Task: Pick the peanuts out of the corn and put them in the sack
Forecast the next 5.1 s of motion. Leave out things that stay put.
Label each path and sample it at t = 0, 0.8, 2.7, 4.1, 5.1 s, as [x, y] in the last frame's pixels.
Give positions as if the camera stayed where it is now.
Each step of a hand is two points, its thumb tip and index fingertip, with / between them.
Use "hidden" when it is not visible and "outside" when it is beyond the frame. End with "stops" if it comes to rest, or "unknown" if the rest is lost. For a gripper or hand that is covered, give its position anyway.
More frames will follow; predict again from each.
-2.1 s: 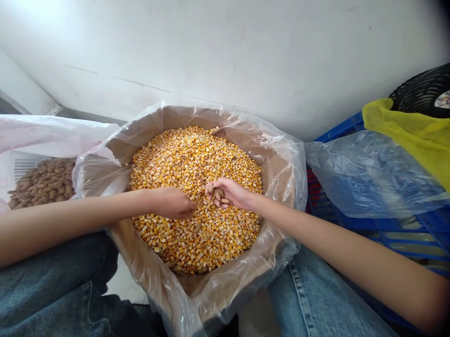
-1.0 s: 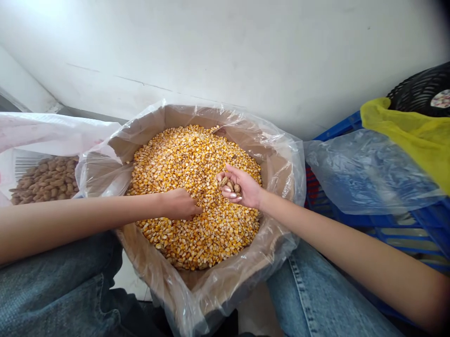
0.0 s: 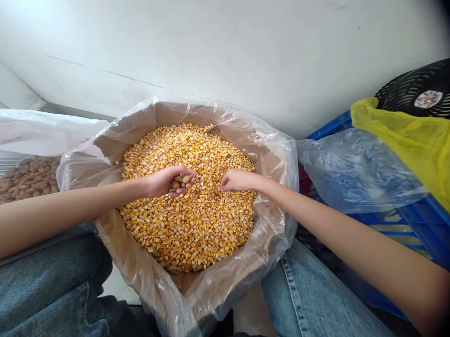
handful of peanuts in shells: [180, 183] [176, 179] [175, 171] [173, 165] hidden
left hand: [192, 174]/[189, 182] [190, 169]/[182, 177] [190, 158]/[181, 169] [180, 147]/[181, 160] outside

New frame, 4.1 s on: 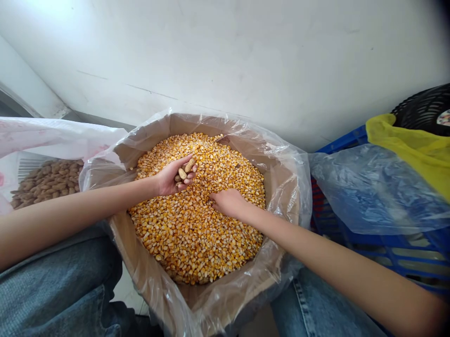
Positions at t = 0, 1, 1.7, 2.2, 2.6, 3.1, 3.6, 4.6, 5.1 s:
handful of peanuts in shells: hidden hidden hidden hidden hidden hidden [245, 168] [283, 197] [312, 220]
left hand: [193, 156]/[193, 169] outside [195, 187]/[203, 185] [195, 180]/[198, 181] [196, 180]/[199, 181] [198, 183]/[200, 183] [203, 192]/[205, 190] [235, 201]/[245, 196] [188, 281]/[178, 283]

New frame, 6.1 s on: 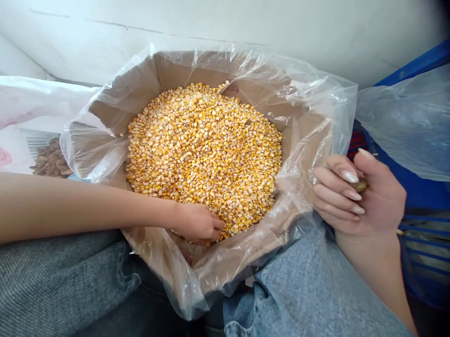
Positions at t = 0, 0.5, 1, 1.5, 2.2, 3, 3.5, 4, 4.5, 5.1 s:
handful of peanuts in shells: hidden hidden hidden [239, 186] hidden hidden hidden hidden hidden [207, 163]
left hand: [211, 243]/[210, 243] [217, 238]/[218, 233] [214, 240]/[210, 241] [242, 183]/[246, 189] [237, 189]/[225, 204] [202, 235]/[195, 240] [219, 184]/[203, 184] [224, 227]/[202, 223] [209, 182]/[210, 183] [224, 156]/[225, 169]
right hand: [357, 152]/[356, 181] [358, 155]/[360, 181] [356, 155]/[354, 178] [363, 155]/[361, 178] [365, 155]/[360, 175] [365, 154]/[359, 174] [368, 155]/[358, 173] [368, 156]/[361, 172] [368, 152]/[365, 173] [370, 155]/[363, 172]

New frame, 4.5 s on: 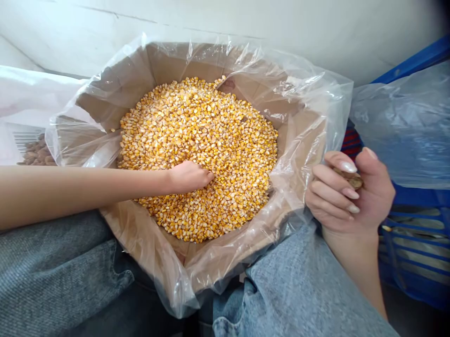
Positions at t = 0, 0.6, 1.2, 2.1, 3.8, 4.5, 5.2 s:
left hand: [202, 180]/[204, 181] [217, 154]/[218, 166] [200, 188]/[195, 186] [209, 146]/[218, 156] [216, 130]/[196, 149] [198, 183]/[199, 188] [228, 173]/[209, 185]

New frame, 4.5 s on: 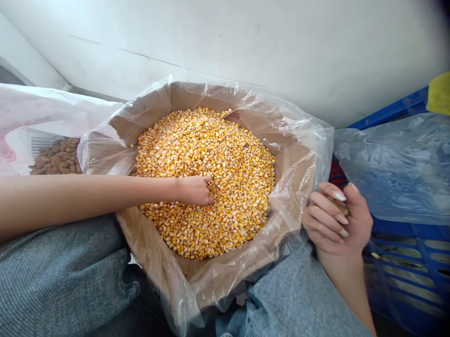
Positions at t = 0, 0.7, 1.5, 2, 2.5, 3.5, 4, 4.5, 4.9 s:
left hand: [204, 199]/[204, 204] [236, 193]/[218, 203] [225, 188]/[220, 193] [231, 233]/[228, 237] [214, 199]/[211, 202] [223, 144]/[223, 157] [220, 144]/[225, 151] [224, 164]/[237, 159] [238, 223]/[244, 225]

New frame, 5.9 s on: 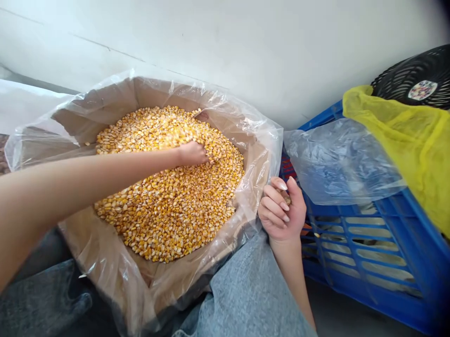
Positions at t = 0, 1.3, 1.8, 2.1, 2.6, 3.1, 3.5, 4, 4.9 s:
handful of peanuts in shells: hidden [193, 148] [191, 135] [189, 125] [186, 108] hidden hidden hidden hidden
left hand: [198, 154]/[204, 158] [206, 144]/[208, 157] [200, 139]/[198, 141] [196, 147]/[194, 144] [201, 96]/[199, 107] [212, 186]/[211, 188] [216, 242]/[216, 235] [220, 175]/[222, 175] [230, 187]/[229, 182]

